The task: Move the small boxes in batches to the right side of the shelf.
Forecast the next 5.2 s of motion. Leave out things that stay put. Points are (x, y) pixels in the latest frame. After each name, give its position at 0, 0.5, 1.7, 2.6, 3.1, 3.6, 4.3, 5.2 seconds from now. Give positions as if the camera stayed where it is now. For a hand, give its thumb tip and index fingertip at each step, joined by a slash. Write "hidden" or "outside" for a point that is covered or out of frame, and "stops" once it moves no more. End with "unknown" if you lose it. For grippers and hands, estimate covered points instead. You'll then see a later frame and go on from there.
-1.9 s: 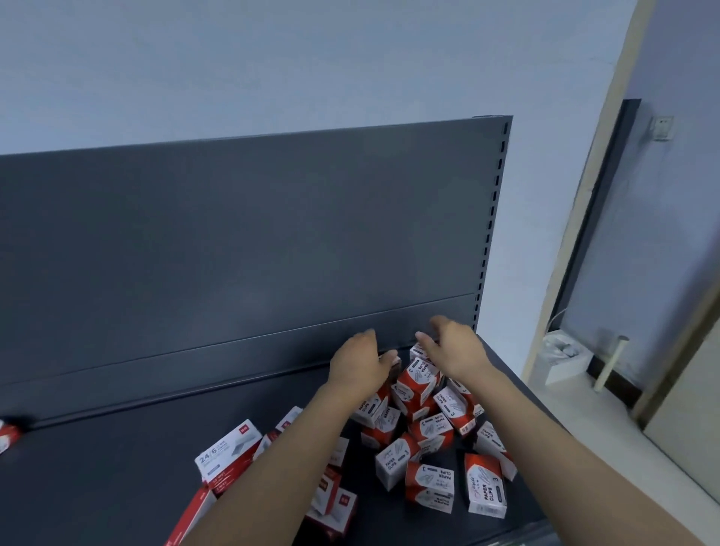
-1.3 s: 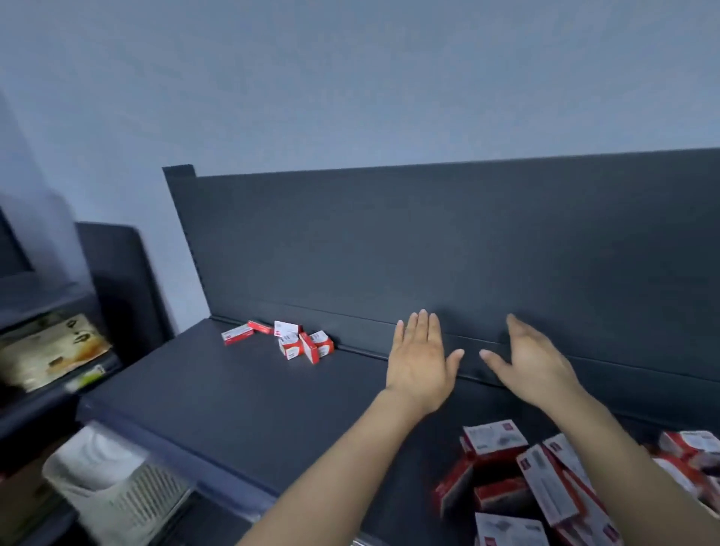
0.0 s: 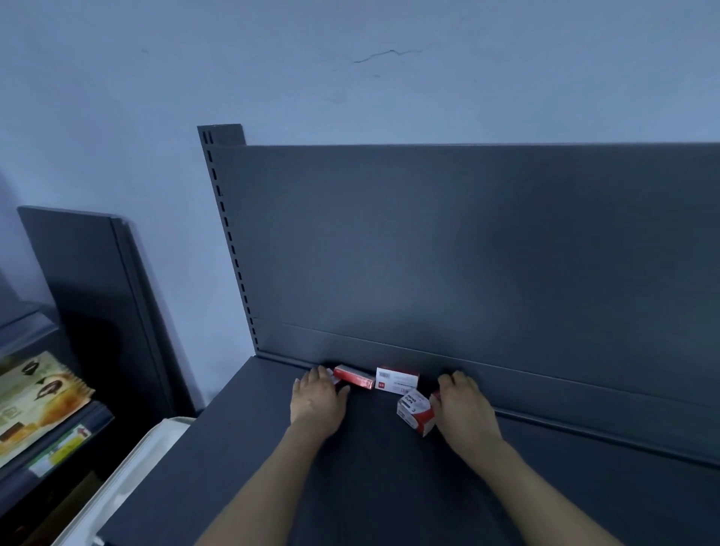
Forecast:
long red and white staple box: (331, 375) (321, 393) outside outside outside stops
small orange and white paper clip box: (416, 412) (416, 412) (416, 412) (416, 412) (416, 412) (422, 411) (426, 424) outside
small orange and white paper clip box: (469, 408) (469, 408) (469, 408) (469, 408) (469, 408) (455, 400) (451, 401) outside
long red and white staple box: hidden (439, 405) outside outside hidden hidden hidden outside
left hand: (344, 381)/(322, 369) (317, 395)/(312, 402) outside outside (644, 476)/(571, 410) (426, 421)/(415, 375) (430, 438)/(430, 407) outside
right hand: (436, 391)/(439, 384) (449, 405)/(445, 390) outside outside outside (448, 409)/(464, 378) (447, 404)/(462, 392) outside

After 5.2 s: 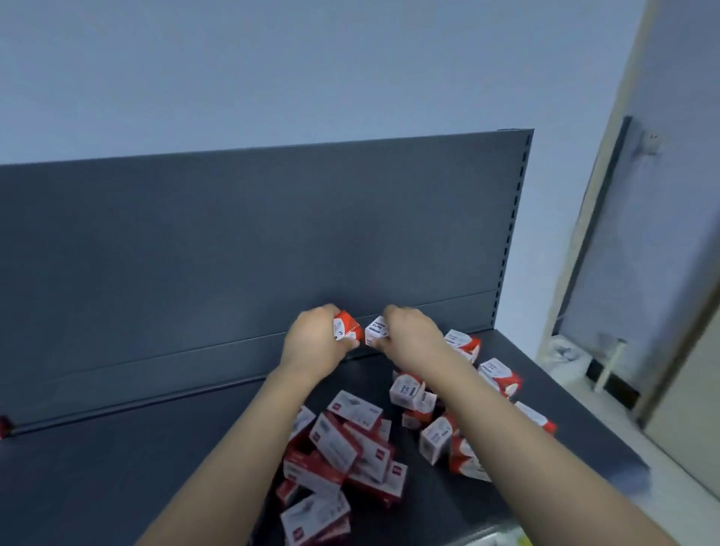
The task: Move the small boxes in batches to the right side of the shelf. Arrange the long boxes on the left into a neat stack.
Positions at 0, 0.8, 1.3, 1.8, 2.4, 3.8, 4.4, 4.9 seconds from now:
long red and white staple box: outside outside outside outside hidden outside (254, 401) (288, 412)
long red and white staple box: outside outside outside outside outside (42, 405) (310, 391) (341, 398)
small orange and white paper clip box: (347, 328) (423, 368) (412, 380) stops
small orange and white paper clip box: (377, 331) (451, 339) (452, 346) stops
left hand: (357, 337)/(341, 321) (428, 382)/(411, 360) (419, 337)/(389, 332) (214, 351)/(173, 324) outside (2, 408)/outside (270, 407)/(244, 404) (305, 421)/(280, 416)
right hand: (373, 335)/(389, 323) (440, 343)/(452, 331) (429, 330)/(445, 311) (224, 344)/(244, 305) outside (41, 399)/(55, 380) (307, 389)/(317, 376) (335, 391)/(348, 387)

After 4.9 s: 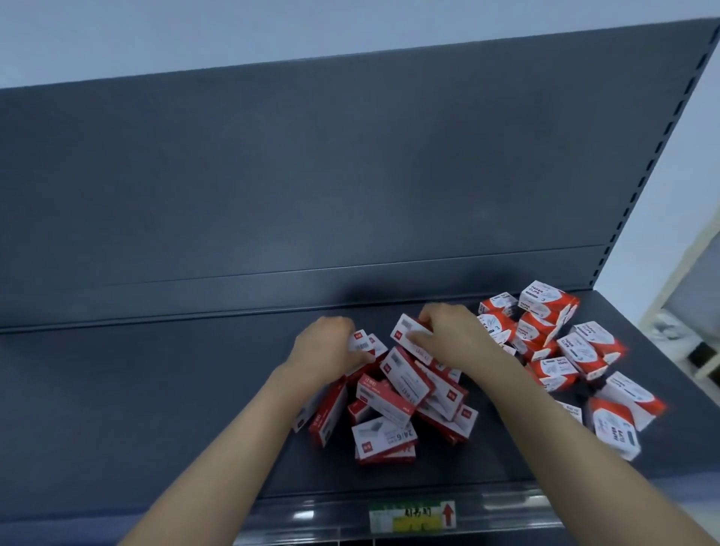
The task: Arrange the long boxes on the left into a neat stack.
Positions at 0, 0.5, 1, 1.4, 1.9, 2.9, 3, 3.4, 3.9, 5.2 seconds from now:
long red and white staple box: (359, 341) (354, 342) (345, 350) stops
long red and white staple box: (385, 400) (385, 400) (384, 398) (420, 408) (456, 442) (452, 462) (453, 463) (447, 472) stops
long red and white staple box: (384, 436) (384, 436) (384, 436) (390, 434) (394, 429) (369, 470) (370, 470) (380, 479) stops
long red and white staple box: (387, 455) (387, 455) (387, 455) (387, 455) (387, 455) (387, 455) (387, 455) (387, 455) (398, 440) (379, 457)
long red and white staple box: (442, 392) (442, 392) (442, 392) (442, 392) (442, 392) (442, 392) (442, 392) (442, 392) (440, 385) (444, 454)
left hand: (375, 352)/(351, 344) (371, 337)/(357, 314) (380, 431)/(361, 410) (402, 457)/(391, 410) (383, 453)/(380, 458) (364, 490)/(370, 452) (360, 485)/(368, 454) (379, 452)/(378, 417) (394, 440)/(396, 416) (397, 495)/(397, 454)
right hand: (407, 329)/(419, 327) (408, 318)/(423, 304) (371, 409)/(382, 384) (411, 417)/(416, 395) (451, 459)/(445, 428) (449, 471)/(438, 441) (451, 472)/(439, 445) (440, 489)/(431, 444) (429, 395)/(439, 374) (446, 464)/(433, 445)

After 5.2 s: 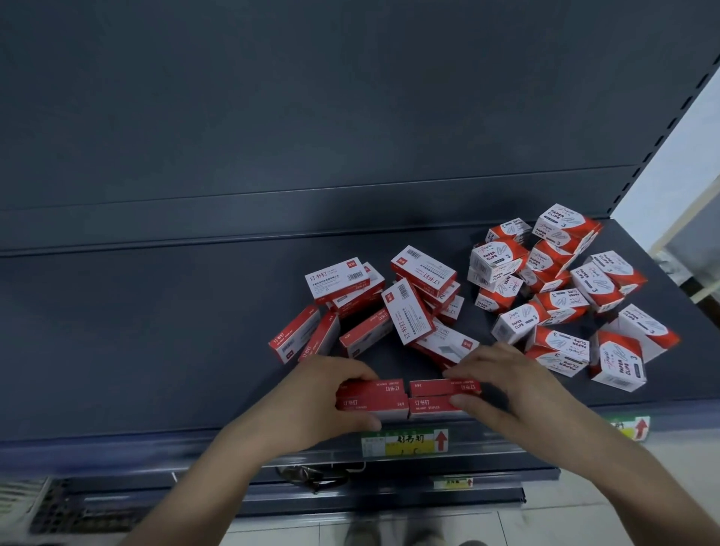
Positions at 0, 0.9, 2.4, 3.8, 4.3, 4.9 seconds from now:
long red and white staple box: (372, 388) (385, 380) (370, 364) (371, 390) stops
long red and white staple box: (443, 387) (432, 385) (448, 341) (438, 385) stops
long red and white staple box: (367, 332) (367, 332) (367, 332) (369, 359) (381, 372) (373, 374)
long red and white staple box: (407, 311) (407, 311) (407, 311) (431, 354) (419, 371) (432, 370)
left hand: (391, 425)/(392, 385) (394, 377)/(398, 360) (374, 357)/(374, 343) (373, 349)/(382, 326) (385, 368)/(395, 358) (337, 361)/(296, 319)
right hand: (447, 398)/(430, 377) (412, 379)/(402, 366) (454, 352)/(436, 332) (417, 342)/(410, 327) (417, 362)/(408, 364) (382, 342)/(374, 319)

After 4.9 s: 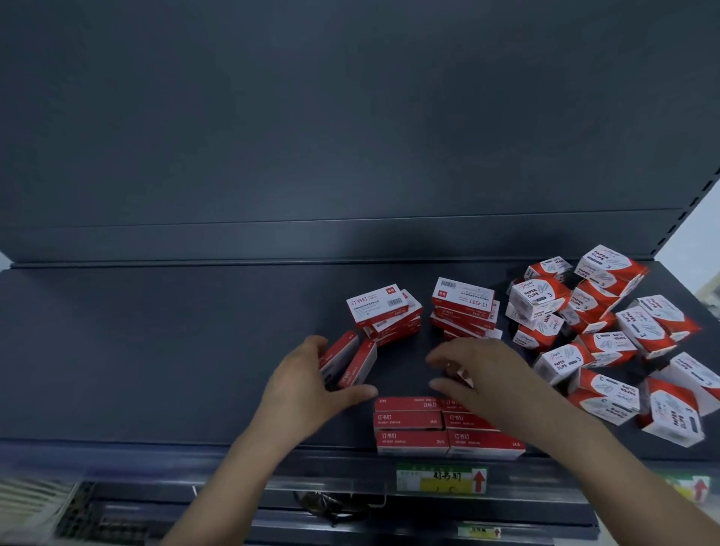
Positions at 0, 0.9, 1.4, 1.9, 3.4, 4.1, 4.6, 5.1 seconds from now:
long red and white staple box: (338, 355) (411, 365) (419, 375) stops
long red and white staple box: (377, 304) (377, 304) (377, 304) (377, 304) (377, 304) (382, 292) (425, 354) (424, 367)
long red and white staple box: (462, 296) (462, 296) (462, 296) (462, 296) (462, 296) (459, 292) (469, 361) (461, 366)
long red and white staple box: (359, 364) (413, 380) (420, 388) stops
long red and white staple box: (473, 374) (473, 374) (466, 369) (464, 359) (482, 394) stops
long red and white staple box: (493, 359) (488, 358) (480, 360) (478, 355) (473, 379) stops
left hand: (376, 388)/(336, 343) (414, 387)/(413, 359) (432, 402)/(425, 374) (432, 404)/(427, 368) (394, 329)/(396, 318) (382, 303)/(375, 293) (422, 351)/(428, 341) (409, 360)/(415, 361)
right hand: (422, 373)/(413, 349) (478, 366)/(486, 336) (455, 373)/(476, 342) (457, 368)/(475, 328) (473, 360)/(472, 354) (449, 304)/(455, 266) (460, 364)/(448, 354) (458, 362)/(443, 359)

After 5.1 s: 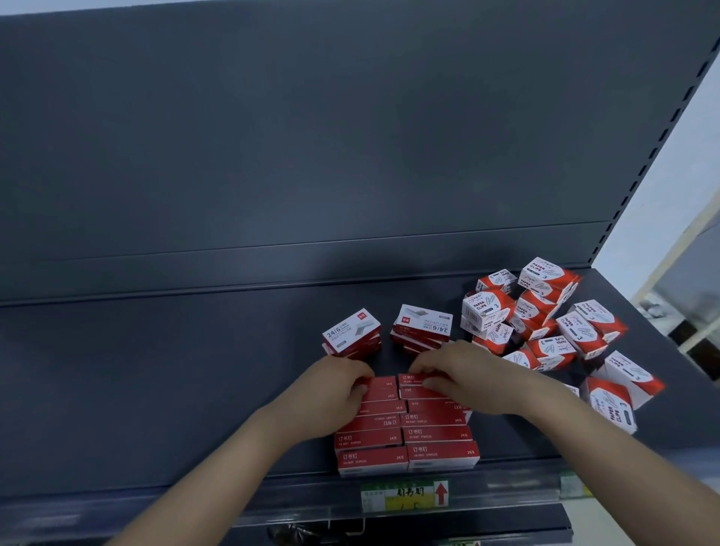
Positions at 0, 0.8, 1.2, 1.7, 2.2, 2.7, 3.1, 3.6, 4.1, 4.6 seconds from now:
long red and white staple box: (351, 331) (356, 326) (353, 325) (354, 324) (354, 330) (374, 365) (374, 369) (373, 370) (362, 374) (362, 374)
long red and white staple box: (424, 321) (412, 319) (413, 319) (415, 320) (413, 320) (413, 360) (413, 351) (413, 367) (426, 369) (426, 369)
long red and white staple box: (354, 347) (361, 341) (359, 340) (357, 340) (354, 315) (375, 354) (374, 360) (373, 360) (362, 362) (362, 362)
long red and white staple box: (419, 337) (414, 337) (413, 336) (412, 336) (411, 307) (411, 350) (409, 339) (409, 357) (417, 359) (417, 359)
long red and white staple box: (354, 349) (354, 349) (354, 349) (354, 349) (354, 349) (354, 349) (354, 349) (354, 349) (354, 337) (359, 328)
long red and white staple box: hidden (426, 352) (426, 352) (426, 352) (426, 352) (426, 352) (426, 352) (426, 352) (414, 332) (415, 336)
left hand: (369, 378)/(376, 379) (364, 337)/(340, 333) (361, 344)/(346, 323) (363, 338)/(346, 333) (363, 342)/(353, 328) (384, 371)/(377, 358) (381, 371)/(372, 368) (377, 369)/(377, 353) (361, 326)/(337, 325) (370, 348)/(362, 340)
right hand: (416, 377)/(403, 374) (416, 323)/(423, 309) (415, 330)/(427, 307) (411, 332)/(423, 310) (404, 338)/(413, 309) (404, 365)/(401, 350) (406, 352)/(398, 339) (406, 364)/(394, 343) (401, 322)/(410, 304) (406, 340)/(416, 329)

